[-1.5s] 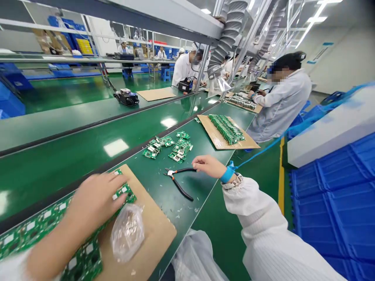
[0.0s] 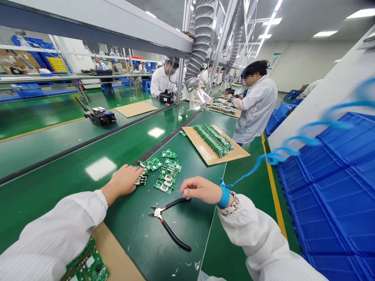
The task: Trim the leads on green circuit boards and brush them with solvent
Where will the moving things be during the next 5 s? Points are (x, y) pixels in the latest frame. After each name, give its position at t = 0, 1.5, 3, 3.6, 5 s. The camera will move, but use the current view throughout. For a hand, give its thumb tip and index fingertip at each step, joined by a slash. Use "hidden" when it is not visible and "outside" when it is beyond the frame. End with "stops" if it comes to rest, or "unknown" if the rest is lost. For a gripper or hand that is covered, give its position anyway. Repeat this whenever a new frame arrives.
stack of green circuit boards: (140, 175) outside hidden hidden hidden

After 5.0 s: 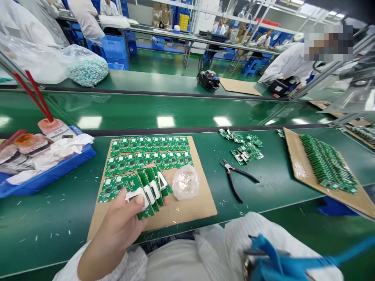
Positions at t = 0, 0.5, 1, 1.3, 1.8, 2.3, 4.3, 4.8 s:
black and orange cutting pliers: (233, 173) (233, 173) (233, 173) (233, 173) (233, 173) (233, 173) (233, 172) (236, 218)
stack of green circuit boards: (148, 190) (153, 204) (173, 197) (176, 195) (225, 169) (224, 171) (214, 174) (195, 210)
left hand: (144, 191)/(152, 176) (156, 218)/(158, 176) (185, 209)/(156, 171) (188, 196)/(166, 171) (224, 177)/(232, 164) (218, 177)/(218, 169) (223, 180)/(210, 178) (204, 214)/(199, 208)

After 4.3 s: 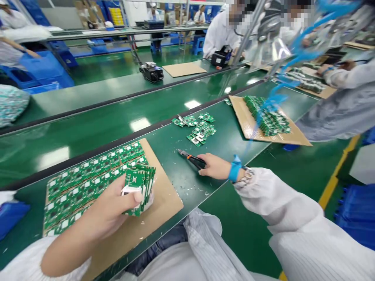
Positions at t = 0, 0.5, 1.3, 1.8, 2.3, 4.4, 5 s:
black and orange cutting pliers: (193, 159) (180, 218) (173, 217) (169, 213) (170, 211) (162, 223) (174, 215)
stack of green circuit boards: (139, 187) (123, 238) (130, 227) (137, 224) (139, 222) hidden (132, 236)
left hand: (144, 192)/(141, 191) (121, 245)/(138, 228) (141, 232)/(139, 219) (145, 230)/(141, 219) (147, 225)/(146, 217) unknown
right hand: (199, 172)/(195, 162) outside/(158, 234) (177, 219)/(161, 193) (172, 209)/(158, 192) (172, 206)/(162, 191) (172, 237)/(160, 219) (182, 230)/(168, 202)

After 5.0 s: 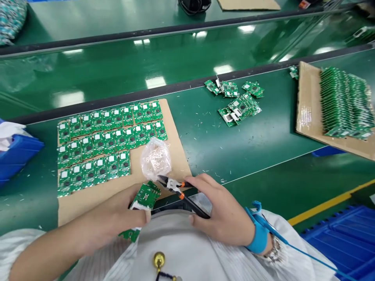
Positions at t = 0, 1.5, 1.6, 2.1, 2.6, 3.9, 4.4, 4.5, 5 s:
black and orange cutting pliers: (184, 191) (174, 196) (174, 195) (174, 191) (176, 192) (178, 188) (177, 188) (177, 188) (187, 185)
stack of green circuit boards: (141, 208) (141, 207) (141, 206) (141, 201) (146, 202) (147, 208) (148, 207) (148, 207) (144, 212)
left hand: (158, 214)/(165, 192) (152, 227)/(139, 174) (152, 225)/(138, 171) (153, 214)/(146, 173) (152, 218)/(153, 179) (151, 220)/(145, 176) (153, 218)/(149, 176) (153, 219)/(149, 176) (148, 220)/(146, 179)
right hand: (193, 212)/(182, 180) (194, 195)/(177, 174) (192, 195)/(177, 173) (193, 191)/(180, 173) (192, 200)/(182, 180) (191, 189)/(184, 170) (193, 189)/(183, 173) (194, 190)/(183, 173) (197, 188)/(189, 167)

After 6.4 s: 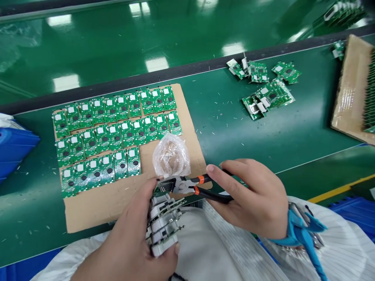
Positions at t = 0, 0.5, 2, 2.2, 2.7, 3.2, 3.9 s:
black and orange cutting pliers: (200, 186) (199, 186) (217, 164) (217, 164) hidden hidden hidden
stack of green circuit boards: (165, 220) (166, 218) (127, 251) (115, 250) (97, 242) (79, 254) (97, 244)
single green circuit board: hidden hidden (153, 225) (147, 223) (144, 214) (163, 164) (149, 156)
left hand: (169, 229)/(165, 178) (170, 230)/(162, 177) outside/(155, 204) outside/(149, 201) (83, 256)/(123, 219) (68, 271)/(111, 222) (82, 280)/(120, 219)
right hand: (210, 184)/(206, 168) (209, 188)/(205, 169) (156, 239)/(149, 223) (155, 220)/(148, 225) (140, 205)/(152, 199) (165, 155)/(167, 156) (152, 151)/(144, 142)

